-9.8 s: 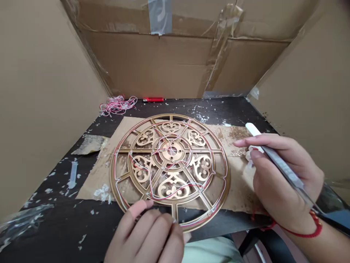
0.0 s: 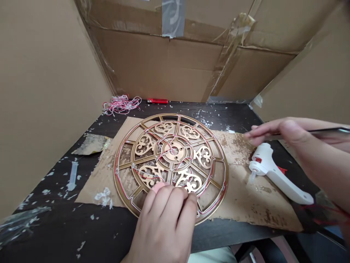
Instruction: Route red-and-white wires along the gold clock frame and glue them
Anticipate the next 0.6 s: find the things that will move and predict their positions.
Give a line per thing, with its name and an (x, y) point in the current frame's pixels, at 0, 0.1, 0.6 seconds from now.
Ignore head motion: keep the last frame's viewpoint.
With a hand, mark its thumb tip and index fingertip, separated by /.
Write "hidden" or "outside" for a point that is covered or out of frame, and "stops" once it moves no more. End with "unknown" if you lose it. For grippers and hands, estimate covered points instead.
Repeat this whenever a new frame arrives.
metal tweezers: (273, 139) (270, 127) (230, 139)
left hand: (186, 207)/(198, 197) (183, 207)/(196, 197) (183, 204)/(191, 199)

